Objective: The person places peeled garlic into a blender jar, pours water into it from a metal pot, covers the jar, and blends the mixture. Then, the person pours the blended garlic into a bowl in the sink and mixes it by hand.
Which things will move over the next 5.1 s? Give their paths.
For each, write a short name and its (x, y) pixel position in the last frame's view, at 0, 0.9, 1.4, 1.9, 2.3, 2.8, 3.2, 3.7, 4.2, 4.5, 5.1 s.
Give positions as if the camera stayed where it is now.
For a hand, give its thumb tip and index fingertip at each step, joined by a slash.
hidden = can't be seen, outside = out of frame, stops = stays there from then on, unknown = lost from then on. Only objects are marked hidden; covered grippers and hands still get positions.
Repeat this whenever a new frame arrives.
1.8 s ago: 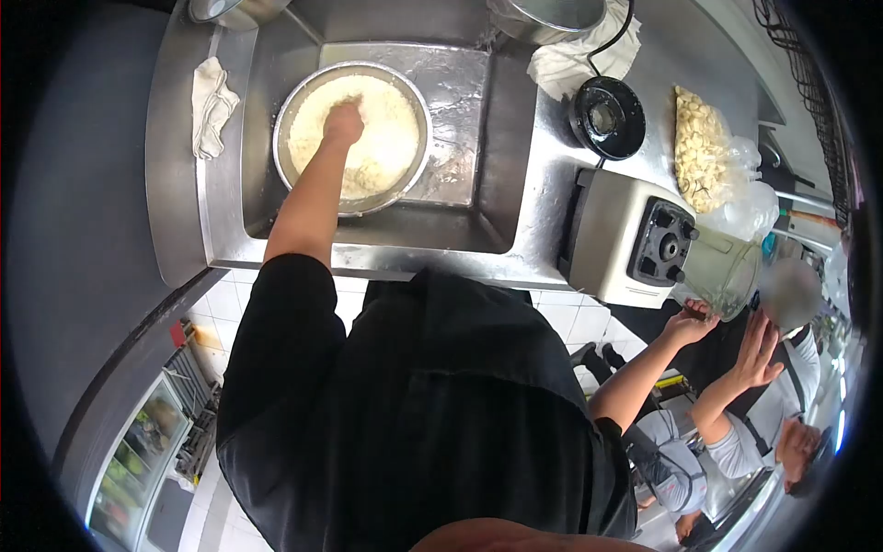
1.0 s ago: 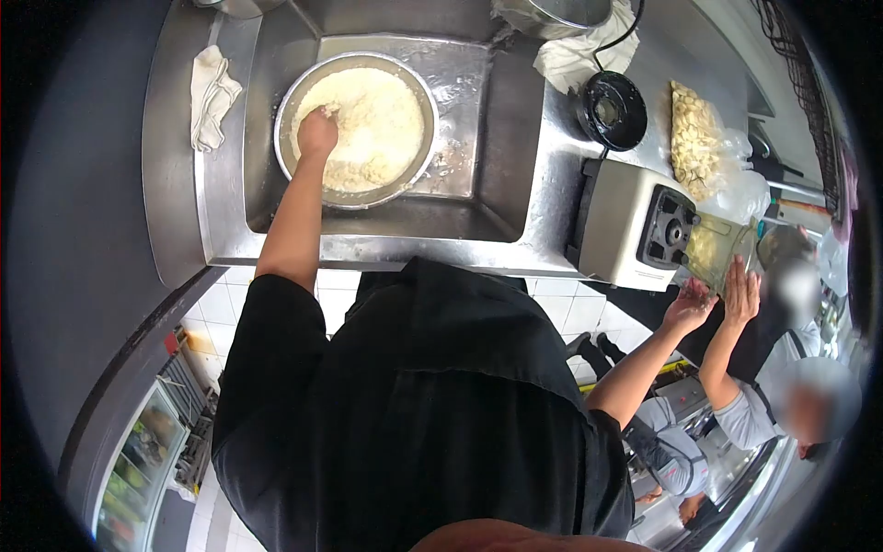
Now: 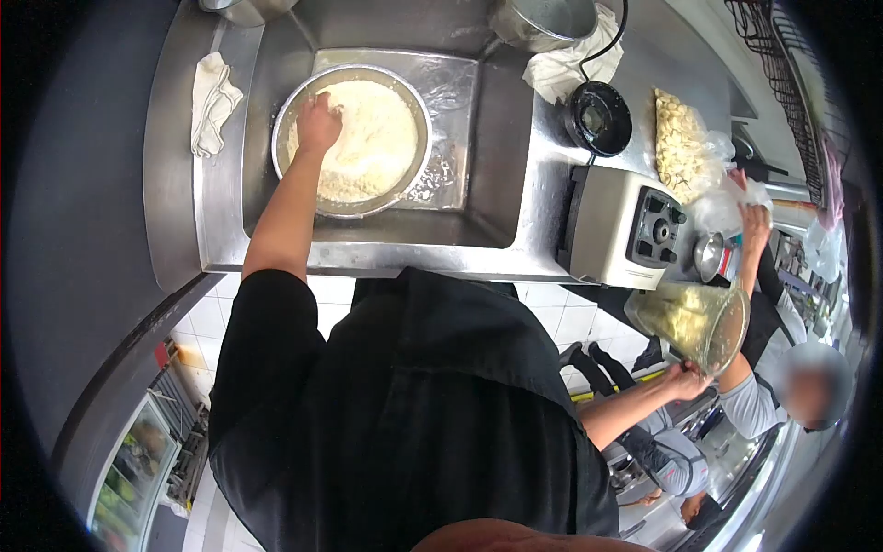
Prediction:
clear plastic blender jar: (690, 323) (464, 135) (473, 125) (483, 145) (459, 162) (444, 149) (458, 147) (458, 153) (449, 149) (453, 151) (431, 153)
left hand: (336, 110)/(330, 94) (325, 44)/(333, 27) outside (382, 78)/(380, 63) (357, 106)/(357, 93) (386, 122)/(393, 92) (342, 145)/(343, 126) (353, 151)/(359, 138) (373, 94)/(378, 77) (339, 132)/(340, 115) (370, 126)/(371, 115)
right hand: (714, 367)/(709, 361) (557, 154)/(554, 177) (540, 149)/(545, 185) (550, 169)/(549, 198) (525, 172)/(527, 201) (500, 161)/(503, 188) (517, 167)/(515, 188) (519, 170)/(518, 197) (509, 170)/(504, 188) (512, 171)/(507, 190) (491, 172)/(488, 191)

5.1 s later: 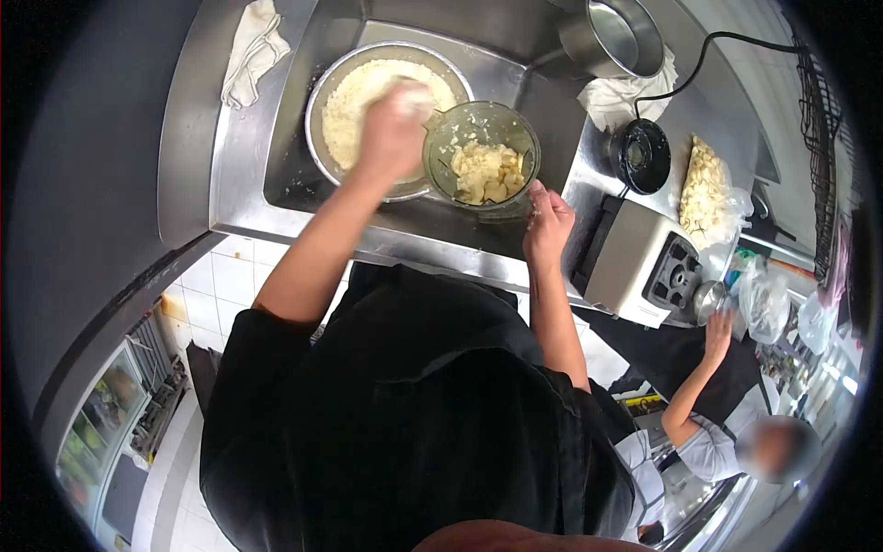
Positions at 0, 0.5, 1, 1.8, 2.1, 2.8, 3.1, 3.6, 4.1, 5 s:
clear plastic blender jar: (481, 156) (502, 150) (500, 151) (517, 160) (509, 164) (509, 158) (506, 161) (523, 168) (511, 171) (500, 170)
left hand: (433, 117)/(436, 104) (412, 174)/(421, 167) (453, 123)/(474, 109) (415, 141)/(426, 132) (425, 126)/(439, 115) (411, 111)/(409, 101) (486, 151)/(497, 134) (437, 150)/(448, 135) (360, 140)/(364, 123) (399, 141)/(405, 121)
right hand: (538, 188)/(530, 206) (553, 189)/(544, 209) (544, 182)/(543, 213) (564, 203)/(552, 216) (560, 200)/(549, 225) (557, 198)/(545, 212) (545, 193)/(535, 212) (565, 214)/(551, 231) (556, 211)/(544, 231) (546, 208)/(535, 225)

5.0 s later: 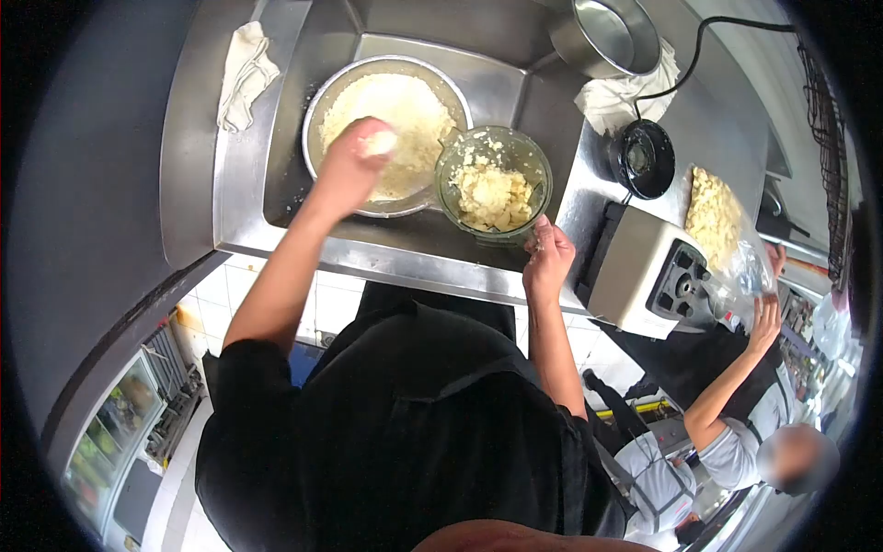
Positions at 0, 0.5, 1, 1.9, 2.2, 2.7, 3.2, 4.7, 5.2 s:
clear plastic blender jar: (493, 182) (488, 181) (484, 182) (486, 186) (481, 179) (478, 175) stops
left hand: (386, 160)/(391, 139) (359, 114)/(369, 99) (341, 132)/(346, 129) (460, 184)/(484, 160) (371, 104)/(362, 102) (391, 85)/(372, 84) (412, 75)/(397, 81) (422, 88)/(403, 75) (413, 85)/(410, 80)
right hand: (542, 219)/(531, 238) (534, 217)/(527, 235) (530, 216)/(522, 239) (523, 217)/(520, 243) (525, 215)/(524, 243) (520, 208)/(521, 235) (517, 205)/(517, 231) stops

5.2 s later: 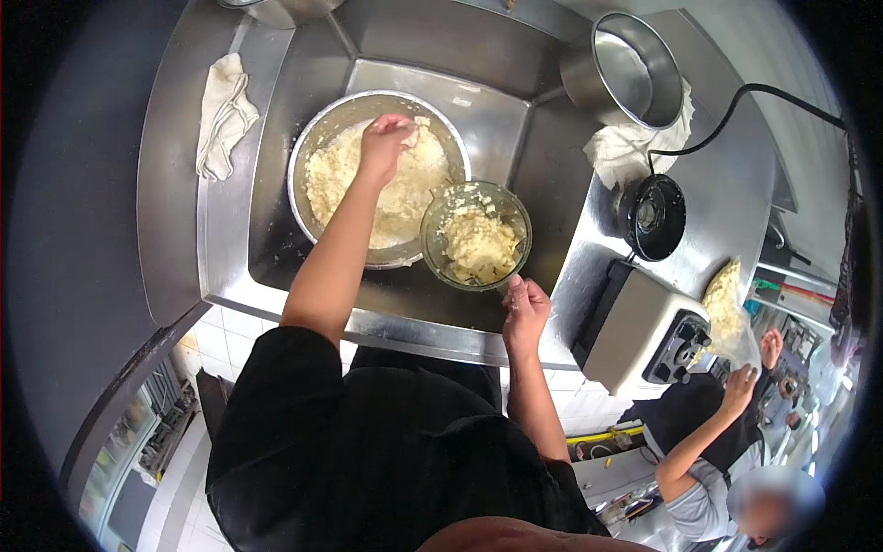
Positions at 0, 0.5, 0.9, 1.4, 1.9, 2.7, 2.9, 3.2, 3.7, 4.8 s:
clear plastic blender jar: (476, 236) (469, 238) (479, 239) (476, 239) (475, 242) (503, 247) (508, 245) (500, 247) (492, 251) (483, 251)
left hand: (407, 128)/(404, 122) (413, 183)/(414, 164) (340, 164)/(351, 153) (353, 151)/(360, 139) (347, 190)/(356, 173) (340, 183)/(345, 159) (342, 181)/(352, 166) (357, 189)/(362, 170) (442, 257)/(449, 239) (348, 217)/(343, 186)
right hand: (514, 276)/(512, 301) (508, 276)/(510, 304) (517, 282)/(514, 309) (512, 283)/(510, 307) (513, 283)/(511, 308) (538, 292)/(528, 312) (542, 292)/(529, 306) (538, 293)/(525, 308) (528, 296)/(519, 312) (521, 296)/(517, 320)

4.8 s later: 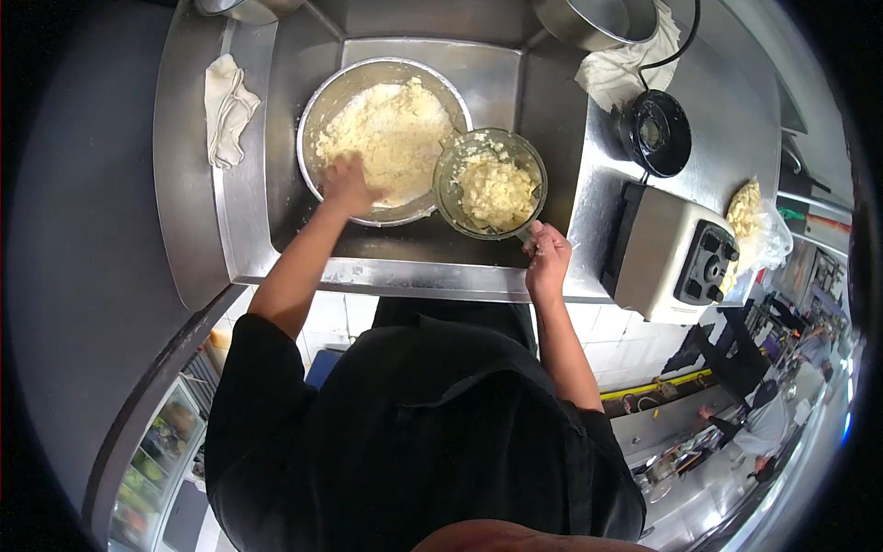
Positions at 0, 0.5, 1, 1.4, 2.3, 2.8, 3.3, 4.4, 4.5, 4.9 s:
clear plastic blender jar: (490, 184) (490, 183) (488, 186) (488, 184) (486, 192) (489, 193) (487, 196) (502, 218) (506, 221) (511, 231)
left hand: (360, 180)/(351, 153) (354, 183)/(356, 161) (368, 136)/(364, 123) (376, 154)/(383, 138) (373, 144)/(372, 131) (356, 168)/(361, 151) (404, 145)/(402, 124) (333, 152)/(338, 141) (333, 147)/(340, 136) (477, 215)/(493, 200)
right hand: (535, 222)/(535, 248) (534, 222)/(537, 247) (535, 225)/(535, 250) (535, 222)/(531, 245) (533, 228)/(532, 252) (536, 231)/(535, 257) (530, 239)/(520, 247) (529, 238)/(518, 251) (530, 240)/(519, 254) (532, 251)/(522, 261)

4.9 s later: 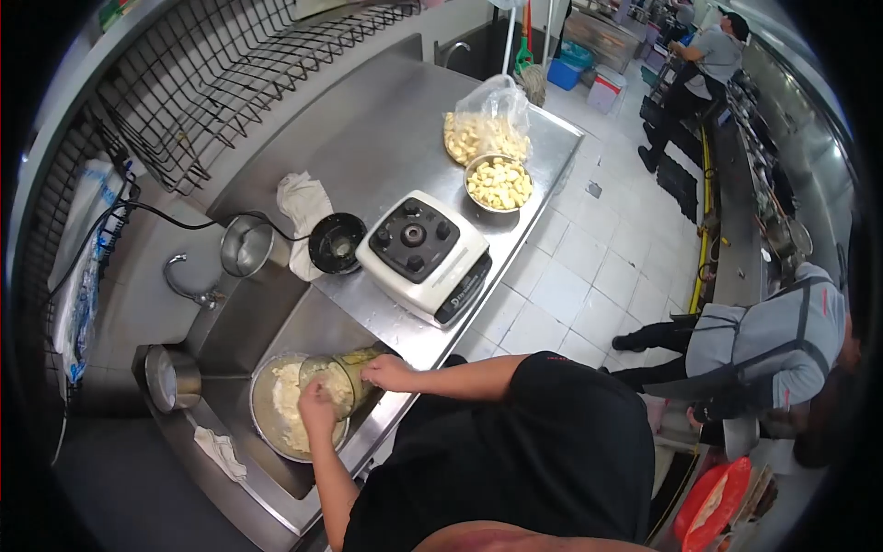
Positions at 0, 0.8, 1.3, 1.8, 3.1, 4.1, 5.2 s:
left hand: (317, 394)/(317, 381) (299, 426)/(291, 417) (282, 438)/(277, 426) (315, 438)/(307, 430) (344, 388)/(347, 374) (288, 387)/(287, 378) (286, 377)/(282, 377)
right hand: (360, 376)/(374, 384) (368, 364)/(383, 377) stops

